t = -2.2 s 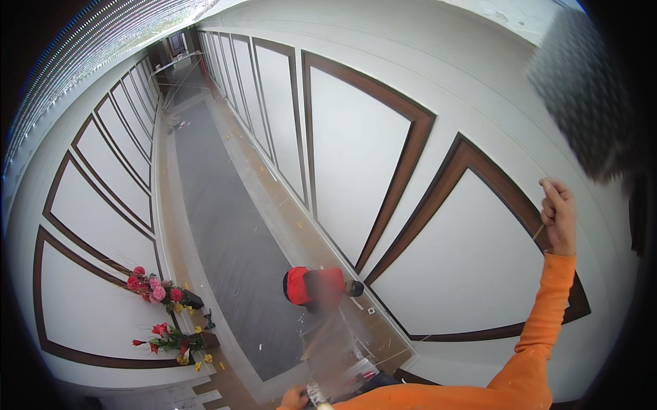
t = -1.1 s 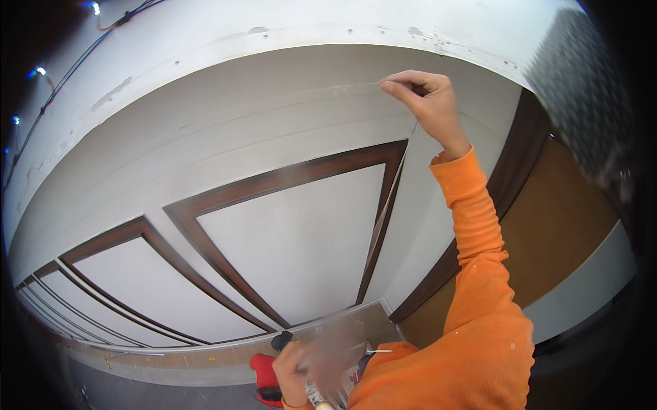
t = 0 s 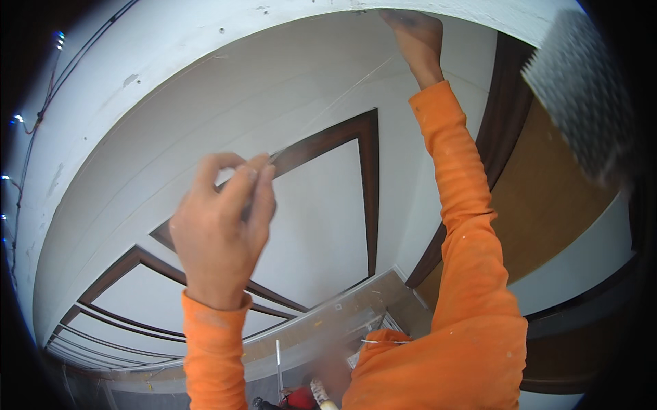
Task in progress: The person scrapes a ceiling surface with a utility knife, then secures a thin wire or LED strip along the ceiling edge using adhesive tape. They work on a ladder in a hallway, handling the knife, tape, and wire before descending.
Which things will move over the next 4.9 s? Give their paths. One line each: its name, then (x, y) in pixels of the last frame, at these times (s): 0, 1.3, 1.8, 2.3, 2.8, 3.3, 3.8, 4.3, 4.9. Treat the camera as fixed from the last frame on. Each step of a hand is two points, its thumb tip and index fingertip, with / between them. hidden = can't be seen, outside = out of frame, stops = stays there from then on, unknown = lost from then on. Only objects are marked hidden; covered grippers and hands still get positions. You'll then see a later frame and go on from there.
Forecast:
gray spool of thin wire: (246, 197) (189, 128) (201, 118) (222, 149) (252, 188) (140, 77) (145, 14) outside outside
thin pale wire strand: (375, 70) (336, 47) (339, 53) (342, 59) (381, 104) (365, 73) (344, 38) (358, 45) (350, 39)
left hand: (270, 176)/(266, 164) (208, 78)/(206, 36) (221, 91)/(225, 50) (259, 94)/(226, 51) (270, 163)/(249, 152) (150, 87)/(173, 65) (173, 30)/(202, 6) (198, 31)/outside (192, 36)/(213, 16)
right hand: (384, 10)/(392, 8) (412, 12)/(420, 5) unknown

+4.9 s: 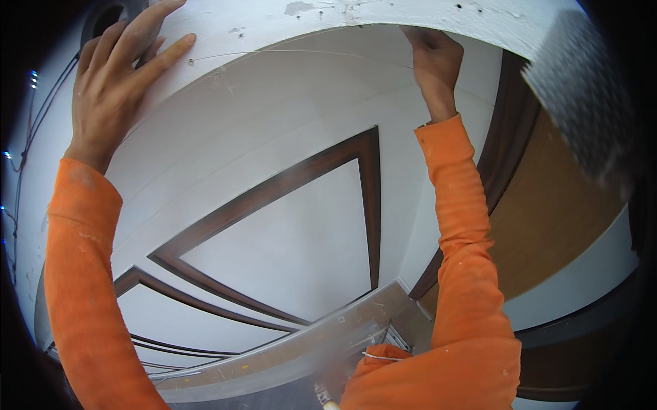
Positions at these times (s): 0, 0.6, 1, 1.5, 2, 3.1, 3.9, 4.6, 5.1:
gray spool of thin wire: (113, 19) (111, 26) (111, 23) (116, 24) (119, 35) (89, 88) (84, 91) (87, 93) (87, 100)
left hand: (166, 62)/(187, 37) (161, 55)/(178, 31) (153, 59)/(185, 38) (135, 63)/(191, 32) (149, 70)/(185, 44) (185, 79)/(185, 34) (197, 79)/(159, 60) (208, 81)/(162, 70) (202, 81)/(150, 86)
right hand: (405, 24)/(408, 27) (410, 23)/(413, 25) (405, 24)/(411, 30) (403, 24)/(407, 30) (407, 27)/(408, 31) (407, 22)/(413, 40) (413, 22)/(412, 22) stops

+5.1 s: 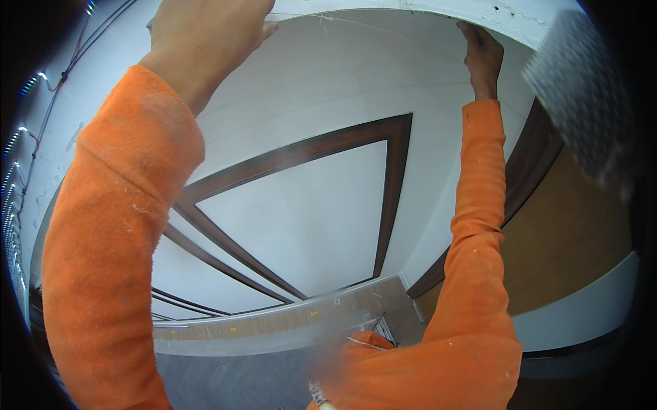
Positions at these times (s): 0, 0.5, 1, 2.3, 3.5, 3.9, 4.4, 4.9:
gray spool of thin wire: (153, 26) (141, 60) (181, 58) (198, 48) (149, 80) (148, 78) (164, 87) (222, 192)
thin pale wire strand: (390, 31) (355, 35) (359, 36) hidden (345, 46) (347, 44) (340, 87) (333, 129)
left hand: (268, 31)/(218, 25) (219, 57)/(185, 61) (213, 56)/(214, 47) (239, 45)/(241, 32) (211, 57)/(212, 24) (208, 53)/(214, 22) (208, 89)/(236, 40) (264, 198)/(265, 173)
right hand: (460, 22)/(462, 23) (421, 15)/(425, 16) (444, 31)/(440, 22) (444, 35)/(443, 24) (428, 23)/(433, 28) (422, 24)/(421, 27) (397, 25)/(397, 26) (363, 21)/(360, 24)

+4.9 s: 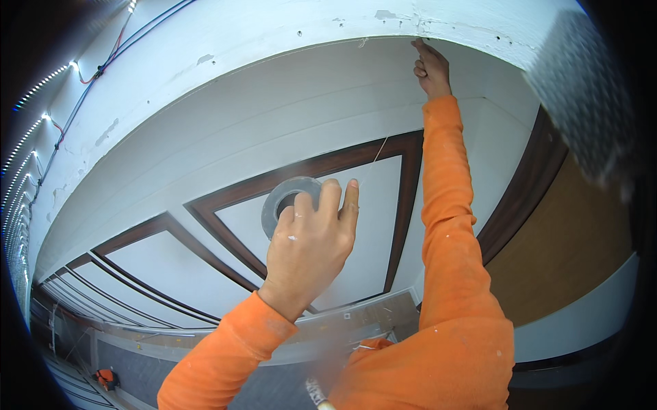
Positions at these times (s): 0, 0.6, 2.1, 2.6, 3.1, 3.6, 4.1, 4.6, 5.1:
gray spool of thin wire: (295, 208) (237, 254) (228, 361) (231, 380) (242, 401) (277, 376) (230, 261) (143, 259) (184, 218)
thin pale wire strand: (383, 147) (322, 163) (324, 144) (334, 149) (415, 141) (427, 165) (374, 149) (292, 173) (383, 143)
left hand: (343, 216)/(347, 189) (273, 247)/(276, 227) (244, 350)/(237, 337) (243, 370)/(238, 358) (257, 394)/(256, 385) (296, 355)/(293, 343) (229, 252)/(215, 238) (133, 231)/(120, 219) (186, 171)/(183, 165)
right hand: (416, 40)/(412, 44) (360, 45)/(355, 42) (354, 41)/(343, 50) (373, 37)/(360, 43) (458, 39)/(427, 29) (464, 53)/(451, 46) (436, 43)/(433, 41) (385, 42)/(385, 48) (447, 52)/(445, 52)

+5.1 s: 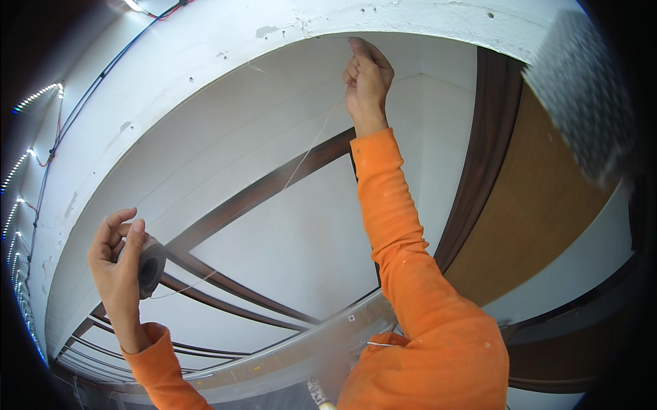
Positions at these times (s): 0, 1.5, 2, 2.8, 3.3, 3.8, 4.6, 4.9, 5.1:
gray spool of thin wire: (145, 265) (133, 355) (215, 200) (328, 84) (324, 81) stops
thin pale wire strand: (310, 151) (248, 195) (291, 175) (366, 143) (366, 146) (364, 67) (368, 143) (361, 124) (363, 117)
left hand: (135, 226)/(134, 220) (98, 343)/(99, 322) (251, 127)/(244, 128) (324, 40)/(326, 46) (317, 43)/(321, 46) (315, 42)/(319, 46) (321, 40)/(317, 50) (319, 33)/(313, 49) (317, 35)/(310, 53)
right hand: (352, 42)/(350, 42) (296, 51)/(297, 50) (313, 53)/(312, 50) (348, 45)/(343, 47) (348, 38)/(344, 44) (375, 48)/(363, 43) (345, 48)/(339, 41) (327, 49)/(326, 42) (324, 48)/(323, 41)

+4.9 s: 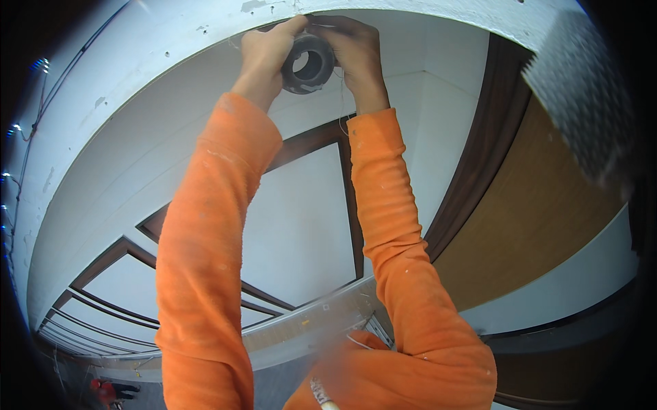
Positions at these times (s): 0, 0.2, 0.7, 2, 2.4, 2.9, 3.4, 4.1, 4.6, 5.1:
thin pale wire strand: (341, 111) (344, 103) (336, 103) (348, 105) (373, 76) (364, 76) (340, 100) (347, 102) hidden hidden
left hand: (306, 12)/(299, 29) (303, 14)/(296, 33) (298, 27)/(288, 38) (294, 25)/(285, 33) (290, 23)/(282, 34) (291, 25)/(285, 32) (291, 29)/(286, 35) (286, 29)/(289, 32) (288, 29)/(294, 29) (290, 23)/(293, 30)
right hand: (313, 29)/(314, 22) (311, 28)/(312, 21) (303, 33)/(302, 31) (319, 25)/(320, 26) (332, 32)/(340, 31) (361, 21)/(363, 27) (361, 27)/(352, 23) (377, 31)/(370, 26) (343, 35)/(335, 34) (326, 30)/(329, 24)

